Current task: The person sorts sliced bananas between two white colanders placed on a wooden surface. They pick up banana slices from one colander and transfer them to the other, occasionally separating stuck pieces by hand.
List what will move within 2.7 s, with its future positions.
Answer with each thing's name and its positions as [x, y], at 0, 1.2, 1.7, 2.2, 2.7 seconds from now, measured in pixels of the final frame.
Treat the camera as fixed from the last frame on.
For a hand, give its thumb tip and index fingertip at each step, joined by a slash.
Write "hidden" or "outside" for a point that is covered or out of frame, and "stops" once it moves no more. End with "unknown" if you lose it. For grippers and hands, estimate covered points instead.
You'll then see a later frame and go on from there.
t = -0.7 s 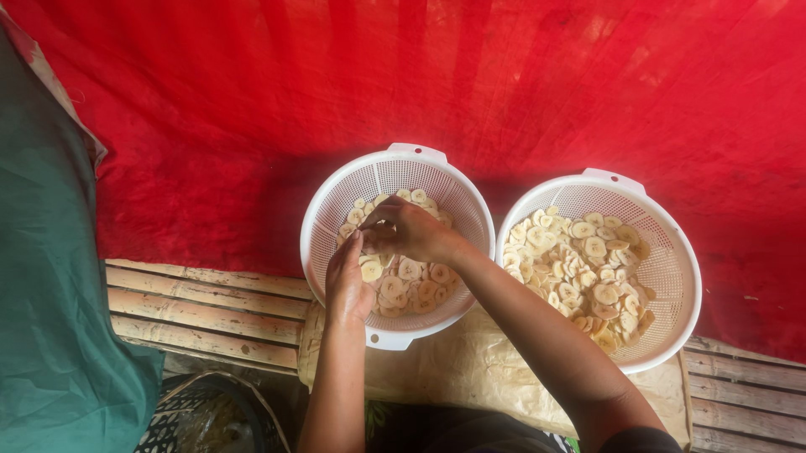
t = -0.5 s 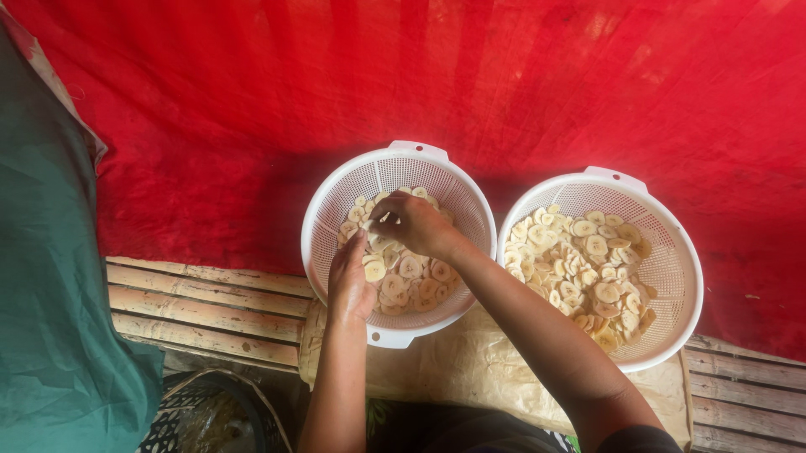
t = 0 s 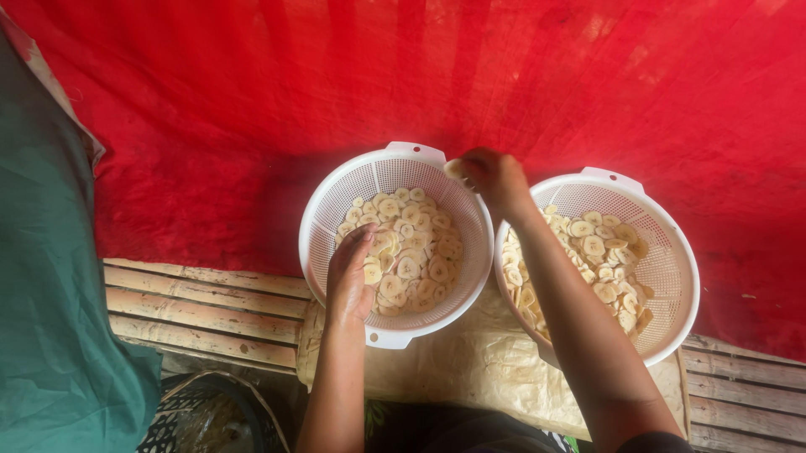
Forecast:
handful of banana slices: [373, 266] [359, 253] [359, 252] [366, 255] [383, 266]
left hand: [370, 236]/[371, 227] [339, 238]/[343, 230] [341, 236]/[344, 226] [357, 240]/[355, 220] [382, 243]/[387, 231]
right hand: [457, 166]/[454, 166] [380, 198]/[380, 199] [382, 206]/[381, 204] [496, 171]/[497, 165] [402, 232]/[401, 214]

